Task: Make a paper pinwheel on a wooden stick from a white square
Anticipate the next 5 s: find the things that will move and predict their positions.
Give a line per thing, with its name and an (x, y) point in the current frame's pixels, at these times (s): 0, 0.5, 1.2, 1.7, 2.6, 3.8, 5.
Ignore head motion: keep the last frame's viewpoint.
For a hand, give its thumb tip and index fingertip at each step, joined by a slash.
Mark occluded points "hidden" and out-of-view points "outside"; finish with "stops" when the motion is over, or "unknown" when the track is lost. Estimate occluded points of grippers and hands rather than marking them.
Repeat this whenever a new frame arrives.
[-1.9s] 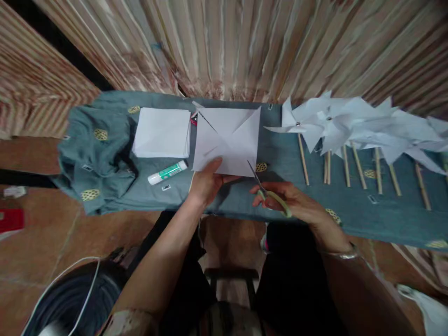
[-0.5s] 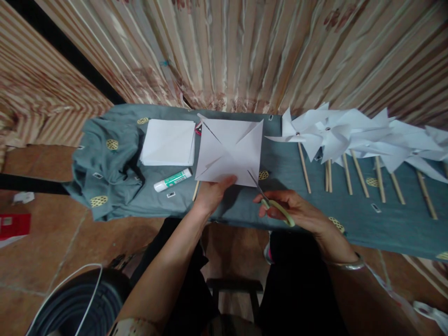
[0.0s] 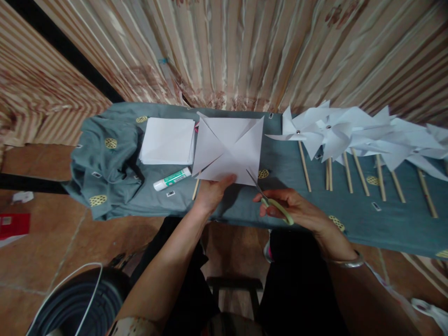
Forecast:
slit white paper square: (229, 150) (228, 150) (232, 155) (231, 155) (238, 159) (241, 161) (242, 159)
left hand: (237, 174)/(232, 161) (237, 174)/(231, 161) (241, 179)/(236, 164) (241, 179)/(235, 163) (245, 185)/(238, 174) (248, 188)/(240, 175) (249, 183)/(243, 175)
right hand: (260, 214)/(253, 206) (259, 216)/(253, 205) (260, 214)/(254, 204) (260, 217)/(255, 206) (258, 216)/(256, 207) (256, 215)/(250, 197) (254, 214)/(253, 200)

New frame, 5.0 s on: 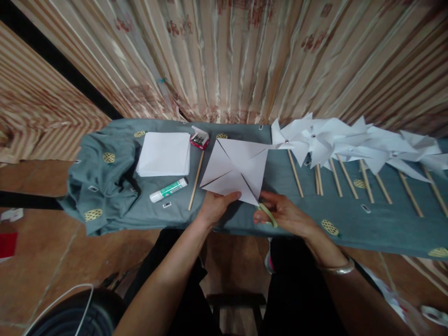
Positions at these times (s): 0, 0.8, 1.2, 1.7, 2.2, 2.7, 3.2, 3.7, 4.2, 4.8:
slit white paper square: (236, 169) (241, 168) (241, 175) (242, 180) (241, 179) (241, 182) (242, 181) (241, 177) stops
green-handled scissors: (260, 204) (298, 220) (289, 195) (293, 199) (288, 188) (284, 187) (290, 190) stops
green and white glue stick: (169, 189) (169, 189) (169, 189) (169, 189) (169, 189) (169, 189) (169, 189) (172, 190) (210, 198) (236, 202)
left hand: (242, 191)/(237, 183) (237, 184)/(229, 169) (243, 191)/(230, 176) (241, 199)/(228, 183) (239, 199)/(228, 185) (239, 205)/(235, 208) (211, 188)/(217, 181) (175, 192)/(178, 183) (217, 201)/(214, 190) (243, 197)/(236, 190)
right hand: (249, 221)/(248, 208) (293, 233)/(287, 222) (285, 205)/(289, 191) (300, 211)/(299, 198) (289, 195)/(293, 190) (283, 191)/(285, 184) (248, 190)/(247, 181) (260, 181)/(257, 173) (236, 198)/(232, 193) (229, 211)/(230, 205)

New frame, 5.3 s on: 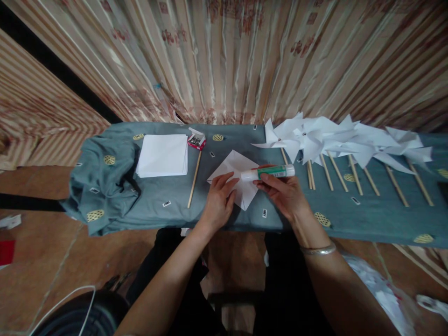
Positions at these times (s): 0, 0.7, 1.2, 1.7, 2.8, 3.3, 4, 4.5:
green and white glue stick: (268, 173) (259, 164) (253, 169) (250, 169) (259, 166) (252, 169) (248, 170) (245, 170)
left hand: (234, 190)/(240, 181) (248, 202)/(247, 183) (248, 203)/(246, 181) (248, 203)/(246, 182) (225, 182)/(222, 174) (241, 195)/(243, 185) stops
right hand: (261, 176)/(262, 172) (252, 166)/(256, 165) (246, 172)/(249, 168) (244, 173)/(247, 168) (258, 164)/(259, 167) (245, 172)/(249, 168) (243, 175)/(244, 169) (240, 175)/(243, 170)

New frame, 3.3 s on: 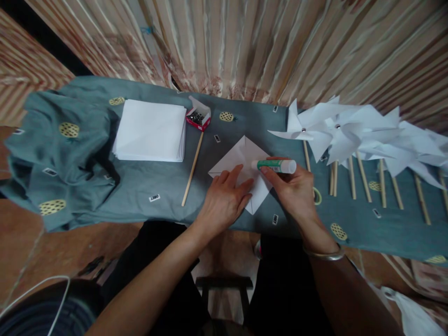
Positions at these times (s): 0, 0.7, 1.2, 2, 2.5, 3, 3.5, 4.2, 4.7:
green and white glue stick: (274, 166) (266, 167) (264, 166) (260, 172) (262, 173) (267, 172) (268, 169) (263, 170) (284, 165)
right hand: (260, 168)/(265, 162) (255, 170)/(257, 163) (251, 170)/(255, 163) (249, 176)/(251, 168) (251, 177)/(252, 171) (255, 175)/(257, 169) (255, 172)/(258, 167) (250, 173)/(252, 168) (287, 160)/(282, 165)

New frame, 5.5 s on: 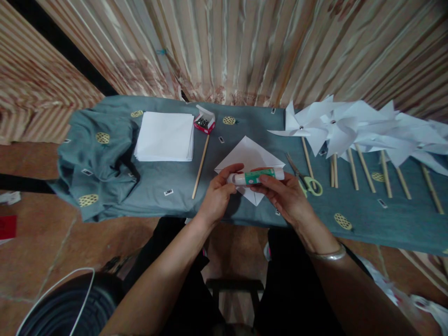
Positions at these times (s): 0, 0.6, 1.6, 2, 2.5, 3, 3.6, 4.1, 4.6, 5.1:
green and white glue stick: (258, 176) (251, 178) (174, 177) stops
left hand: (238, 191)/(244, 168) (244, 190)/(243, 169) (173, 180)/(170, 171) (239, 199)/(246, 189) (248, 186)/(253, 173) stops
right hand: (259, 175)/(255, 173) (249, 182)/(246, 175) (264, 199)/(255, 184) (261, 197)/(255, 188) (263, 179)/(259, 179) (262, 176)/(260, 177) (263, 176)/(260, 177) (263, 175)/(260, 177) (263, 174)/(260, 177) (278, 157)/(273, 153)

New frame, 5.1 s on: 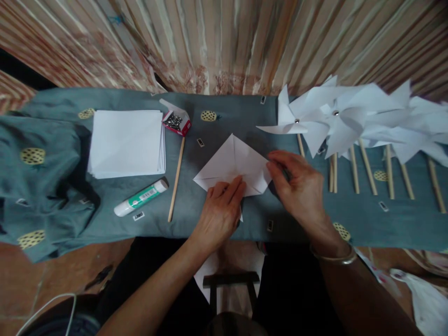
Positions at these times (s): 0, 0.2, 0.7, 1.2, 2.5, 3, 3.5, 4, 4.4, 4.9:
right hand: (269, 166)/(263, 159) (260, 156)/(255, 147) (246, 150)/(245, 147) (249, 162)/(237, 161) (247, 175)/(242, 169) (246, 176)/(241, 170) (246, 174)/(240, 168) (264, 164)/(262, 157) (260, 165)/(253, 151) (253, 165)/(250, 165)

